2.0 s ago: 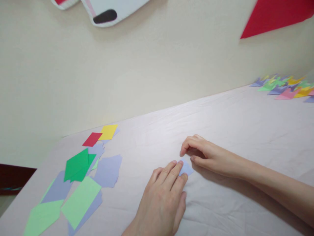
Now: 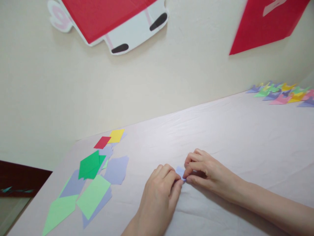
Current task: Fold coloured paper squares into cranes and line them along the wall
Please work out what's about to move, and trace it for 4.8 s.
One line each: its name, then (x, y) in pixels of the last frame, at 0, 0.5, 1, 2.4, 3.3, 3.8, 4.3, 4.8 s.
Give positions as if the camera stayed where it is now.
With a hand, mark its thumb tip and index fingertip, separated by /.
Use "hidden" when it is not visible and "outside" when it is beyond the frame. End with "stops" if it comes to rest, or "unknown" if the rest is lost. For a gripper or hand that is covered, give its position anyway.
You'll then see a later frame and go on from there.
lavender folded paper: (181, 175) (181, 176) (181, 176) (180, 177) (180, 180) (180, 180) (182, 169) (181, 168)
left hand: (179, 180)/(183, 186) (180, 186)/(181, 187) (175, 179)/(178, 184) (173, 182)/(179, 179) (171, 186)/(179, 177) (176, 181)/(179, 173) (180, 177)/(181, 163) (171, 168)/(182, 161)
right hand: (187, 176)/(185, 182) (186, 175)/(186, 181) (188, 174)/(188, 179) (184, 174)/(182, 176) (195, 173)/(180, 174) (193, 182)/(181, 187) (226, 160)/(214, 153) (186, 163)/(187, 171)

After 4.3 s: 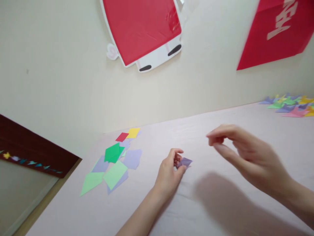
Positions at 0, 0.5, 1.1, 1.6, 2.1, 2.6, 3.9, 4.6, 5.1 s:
left hand: (182, 169)/(184, 158) (176, 161)/(185, 156) (179, 170)/(188, 166) (182, 172)/(189, 161) (180, 171)/(188, 168) (182, 170)/(188, 167) (183, 169)/(188, 166) (180, 169)/(189, 165) (180, 171)/(190, 165)
right hand: (216, 153)/(209, 149) (188, 158)/(189, 165) (197, 163)/(189, 165) (195, 168)/(187, 163) (189, 160)/(191, 165) (189, 158)/(191, 163) (190, 159)/(191, 162) (195, 160)/(188, 157) (196, 161)/(188, 157)

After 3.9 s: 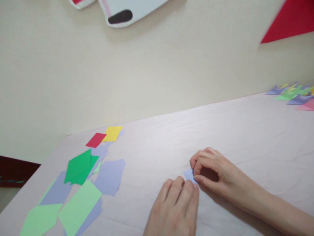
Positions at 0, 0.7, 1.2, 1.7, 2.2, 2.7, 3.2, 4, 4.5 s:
lavender folded paper: (190, 177) (191, 176) (194, 179) (194, 180) (200, 180) (199, 190) (197, 192) (191, 184) (191, 183)
left hand: (192, 198)/(197, 187) (187, 196)/(198, 186) (186, 198)/(199, 186) (185, 201)/(195, 196) (196, 205)/(211, 192) (197, 208)/(208, 190) (194, 197)/(199, 194) (188, 187)/(189, 193) (183, 184)/(187, 190)
right hand: (197, 174)/(200, 180) (204, 175)/(195, 173) (205, 176)/(194, 172) (210, 176)/(195, 173) (210, 176)/(197, 169) (207, 184)/(204, 188) (204, 184)/(201, 185) (199, 187)/(202, 196) (202, 186)/(203, 195)

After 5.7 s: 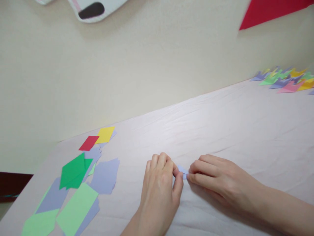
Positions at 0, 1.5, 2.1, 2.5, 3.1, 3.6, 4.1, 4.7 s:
lavender folded paper: (183, 172) (183, 176) (182, 176) (183, 177) (184, 170) (179, 164) (185, 173) (183, 169)
left hand: (176, 170)/(179, 178) (173, 174)/(180, 174) (171, 177)/(181, 175) (170, 179)/(180, 173) (178, 161)/(179, 159) (177, 164)/(175, 167) (180, 168)/(180, 173) (180, 167)/(177, 171)
right hand: (196, 178)/(191, 186) (203, 178)/(201, 188) (200, 182)/(194, 190) (198, 182)/(191, 183) (183, 167)/(187, 167) (183, 159)/(186, 161) (181, 167)/(187, 168) (181, 169)/(187, 170)

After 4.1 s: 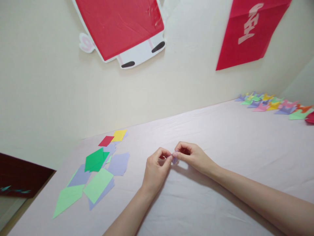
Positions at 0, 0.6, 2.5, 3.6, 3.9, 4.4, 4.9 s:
lavender folded paper: (175, 159) (174, 156) hidden (170, 164) (172, 164) (172, 162) (171, 161)
left hand: (172, 156)/(172, 159) (172, 154)/(170, 157) (176, 162)/(182, 161) (169, 169)/(177, 163) (169, 163)/(176, 163) (171, 159)/(171, 160) (169, 158)/(171, 158)
right hand: (172, 153)/(177, 157) (172, 153)/(177, 157) (170, 153)/(169, 158) (174, 160)/(173, 163) (177, 159)/(175, 163) (175, 156)/(175, 159) (174, 157)/(174, 159)

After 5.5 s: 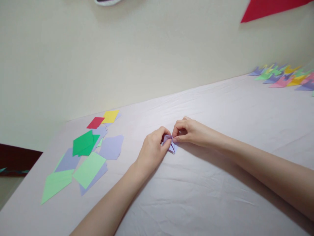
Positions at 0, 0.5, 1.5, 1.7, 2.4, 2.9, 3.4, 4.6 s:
lavender folded paper: (170, 144) (169, 143) (167, 128) (168, 129) (169, 132) (166, 134) (167, 134) (168, 130)
left hand: (169, 140)/(171, 139) (167, 133)/(171, 139) (175, 129)/(173, 124) (176, 132)/(177, 127) (173, 126)/(176, 130) (169, 126)/(171, 134) (169, 126)/(172, 135) (169, 129)/(167, 131)
right hand: (174, 139)/(174, 140) (171, 138)/(173, 139) (172, 126)/(175, 129) (171, 130)/(168, 129) (170, 128)/(166, 128) (170, 124)/(174, 130) (171, 122)/(177, 129) (172, 119)/(179, 127)

